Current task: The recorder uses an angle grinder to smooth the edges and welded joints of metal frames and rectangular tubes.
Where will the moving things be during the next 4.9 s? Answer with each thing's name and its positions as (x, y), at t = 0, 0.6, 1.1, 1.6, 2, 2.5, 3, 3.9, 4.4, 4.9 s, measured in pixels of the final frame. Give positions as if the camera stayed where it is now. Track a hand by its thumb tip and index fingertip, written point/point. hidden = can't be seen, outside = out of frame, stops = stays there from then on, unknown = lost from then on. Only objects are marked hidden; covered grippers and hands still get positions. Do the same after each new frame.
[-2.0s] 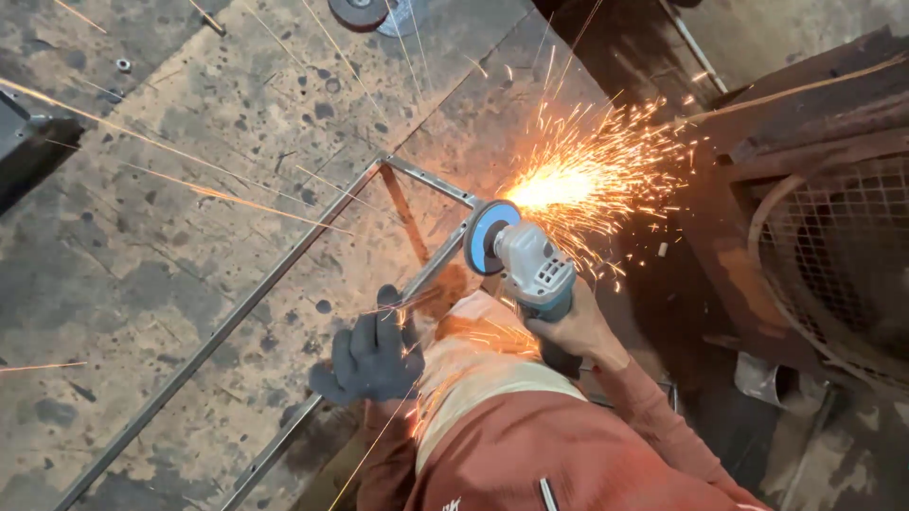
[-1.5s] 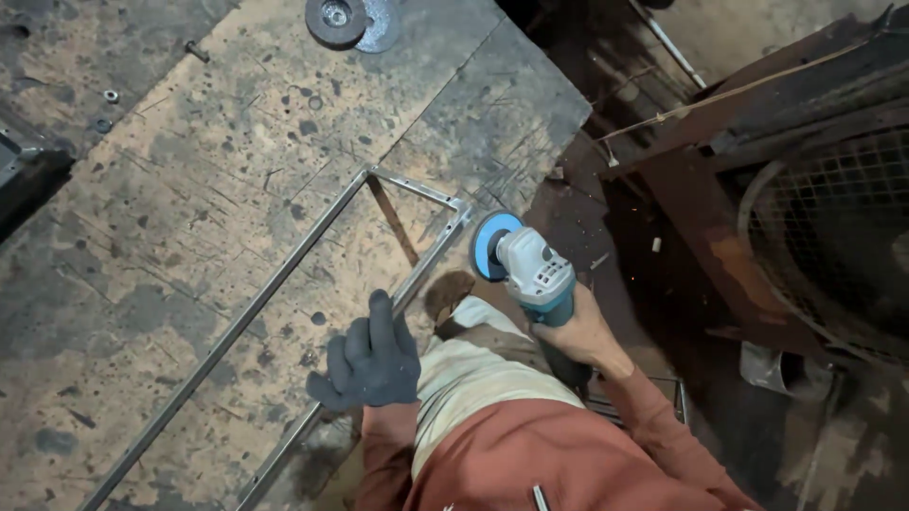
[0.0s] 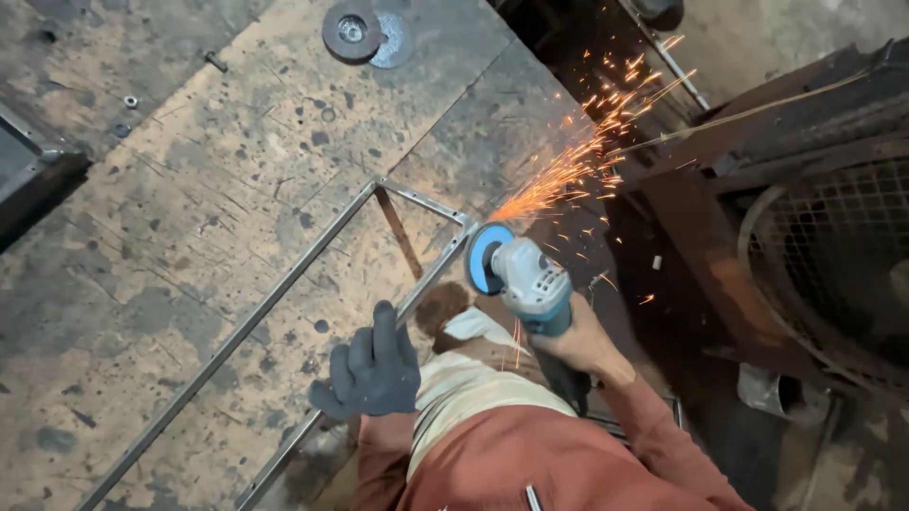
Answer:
teal angle grinder with blue disc: (535, 295) (552, 278) (651, 225) (689, 154) (623, 165) (590, 229) stops
long rectangular metal frame: (284, 369) (268, 408) (217, 464) (394, 480) (430, 434) (472, 425) (480, 427) (477, 421) stops
left hand: (392, 313)/(382, 306) (383, 317)/(370, 306) (365, 311)/(345, 299) (459, 348)/(440, 348) (492, 311)/(466, 303) (521, 280)/(507, 269) (545, 269)/(529, 265) stops
right hand: (527, 335)/(527, 300) (544, 321)/(550, 283) (616, 281)/(616, 226) (675, 208)/(659, 158) (636, 209)/(609, 177) (610, 261)/(573, 238) (613, 258)/(574, 238) (624, 256)/(586, 242) (623, 254)/(580, 230) (620, 256)/(580, 235)

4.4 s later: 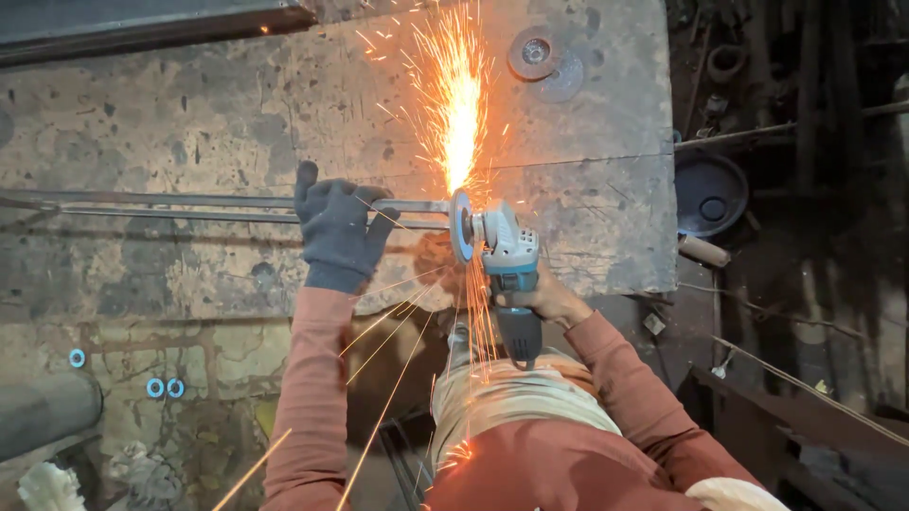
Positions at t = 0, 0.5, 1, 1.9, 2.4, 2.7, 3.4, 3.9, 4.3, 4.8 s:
teal angle grinder with blue disc: (508, 264) (511, 267) (510, 268) (503, 258) (501, 257) (502, 252) (502, 253) (489, 251) (454, 231) (455, 242)
long rectangular metal frame: (227, 207) (227, 207) (225, 211) (232, 207) (231, 207) (227, 205) (224, 197) (205, 177) (182, 160) (178, 158)
left hand: (395, 212)/(387, 201) (397, 213)/(390, 199) (395, 215)/(386, 202) (389, 218)/(382, 201) (387, 215)/(379, 200) (387, 216)/(380, 197) (388, 205)/(381, 190) (378, 164)/(365, 151) (343, 148)/(345, 129) (299, 155)/(295, 146)
right hand: (499, 300)/(497, 258) (500, 303)/(496, 263) (499, 301)/(494, 258) (495, 295)/(486, 259) (490, 295)/(484, 262) (495, 285)/(494, 252) (491, 285)/(493, 253) (471, 282)/(478, 241) (427, 252)/(440, 228) (418, 259)/(443, 240)

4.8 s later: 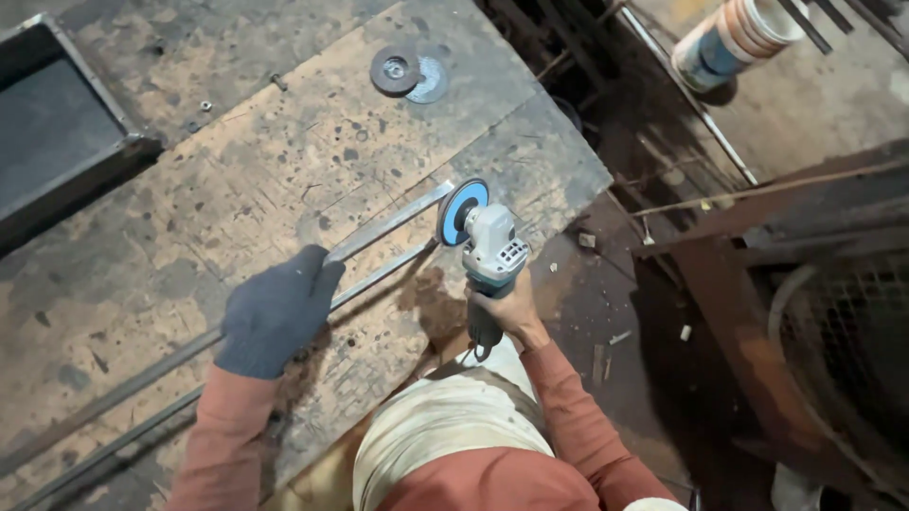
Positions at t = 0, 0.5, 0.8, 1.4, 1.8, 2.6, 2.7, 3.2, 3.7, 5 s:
teal angle grinder with blue disc: (489, 258) (495, 301) (573, 346) (543, 405) (527, 415) (575, 410) (583, 403) (613, 389) (615, 399) (617, 380)
long rectangular metal frame: (227, 352) (262, 349) (310, 378) (335, 375) (334, 376) (343, 374) (335, 381) (341, 399) (335, 402) (383, 390)
left hand: (337, 270)/(320, 268) (369, 299)/(349, 298) (426, 362)/(410, 361) (450, 392)/(433, 391) (444, 400)/(429, 399) (468, 435)/(467, 399) (461, 406)/(454, 404) (491, 413)/(479, 407) (478, 406)/(460, 411) (479, 394)/(457, 407)
right hand: (469, 294)/(477, 264) (476, 338)/(482, 304) (555, 379)/(566, 352) (532, 435)/(550, 403) (506, 451)/(519, 418) (561, 437)/(570, 407) (577, 429)/(582, 408) (619, 409)/(610, 387) (635, 427)/(616, 397) (623, 421)/(608, 389)

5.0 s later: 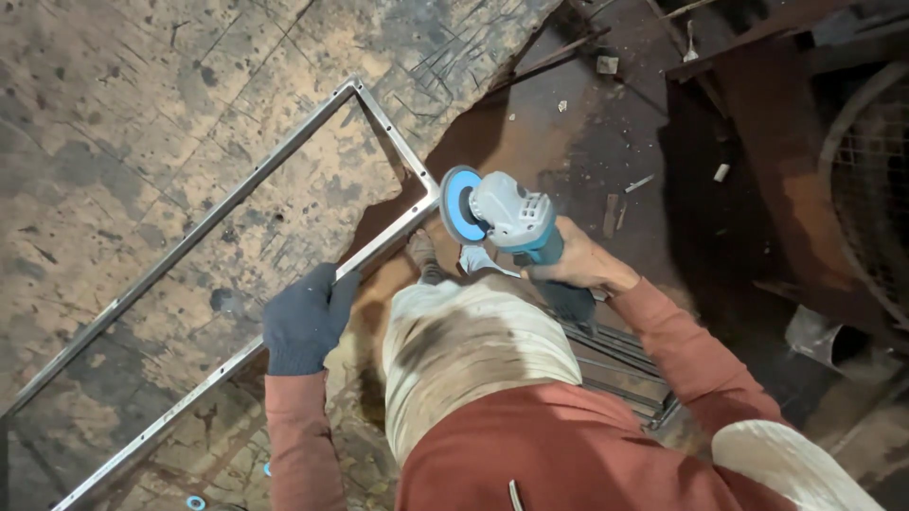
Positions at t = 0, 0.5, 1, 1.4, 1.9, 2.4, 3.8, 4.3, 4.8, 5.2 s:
teal angle grinder with blue disc: (521, 233) (541, 222) (538, 206) (477, 208) (399, 172) (394, 169) (402, 170) (392, 164) (390, 163) (410, 164)
long rectangular metal frame: (224, 295) (232, 309) (249, 326) (178, 318) (163, 339) (184, 302) (198, 290) (213, 290) (212, 284) (203, 285)
left hand: (353, 276)/(334, 292) (364, 270)/(344, 287) (373, 273)/(343, 287) (288, 215)/(262, 224) (300, 247)/(282, 234) (323, 271)/(310, 242) (322, 256)/(307, 225) (316, 262)/(310, 236) (309, 258)/(297, 228) (323, 255)/(313, 224)
right hand: (524, 278)/(513, 244) (550, 268)/(534, 226) (541, 252)/(522, 215) (484, 246)/(480, 196) (393, 208)/(411, 169) (377, 204)/(421, 161) (388, 209)/(414, 192) (377, 184)/(393, 156) (391, 205)/(412, 178) (397, 197)/(412, 194)

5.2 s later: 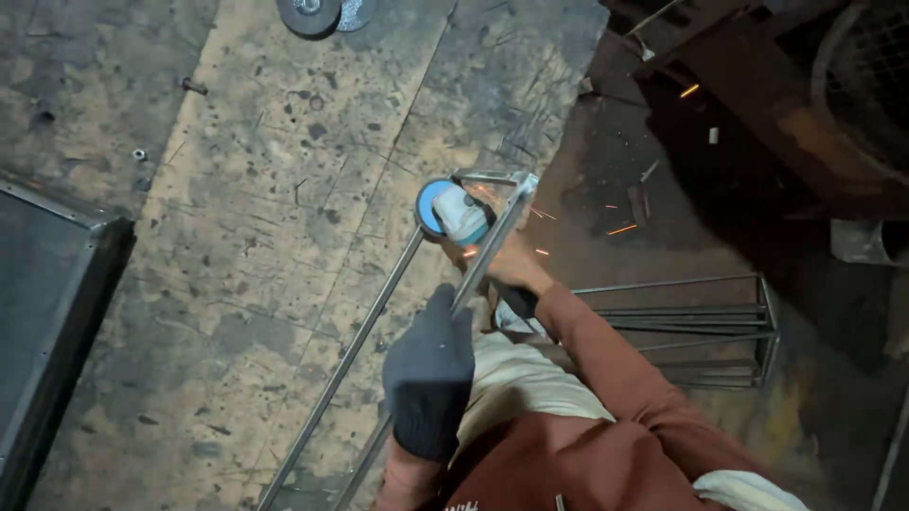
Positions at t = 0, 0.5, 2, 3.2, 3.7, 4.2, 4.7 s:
teal angle grinder with blue disc: (467, 227) (466, 223) (466, 227) (474, 212) (501, 201) (525, 194) (567, 159)
long rectangular metal frame: (381, 362) (382, 358) (384, 364) (339, 387) (242, 421) (239, 380) (273, 432)
left hand: (460, 308)/(445, 286) (456, 311)/(445, 292) (463, 311)/(448, 290) (423, 272)/(398, 254) (276, 294)/(247, 293) (165, 367)/(170, 414) (238, 500)/(223, 504)
right hand: (467, 258)/(476, 252) (466, 254)/(472, 218) (466, 258)/(470, 229) (477, 244)/(472, 205) (509, 240)/(512, 215) (525, 230)/(530, 203) (561, 195)/(565, 169)

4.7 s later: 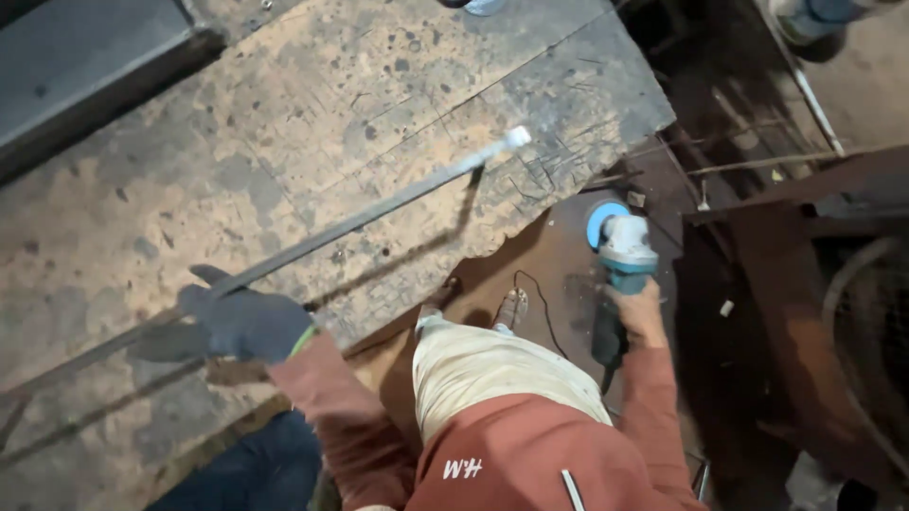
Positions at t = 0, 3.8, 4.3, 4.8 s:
teal angle grinder with blue disc: (625, 264) (383, 159) stops
long rectangular metal frame: (249, 284) (353, 58) (358, 56) (362, 54)
left hand: (183, 306)/(166, 305) (156, 26)/(164, 16) unknown
right hand: (601, 288)/(617, 271) (398, 193)/(411, 154) (400, 188)/(412, 154) (401, 187)/(412, 150)

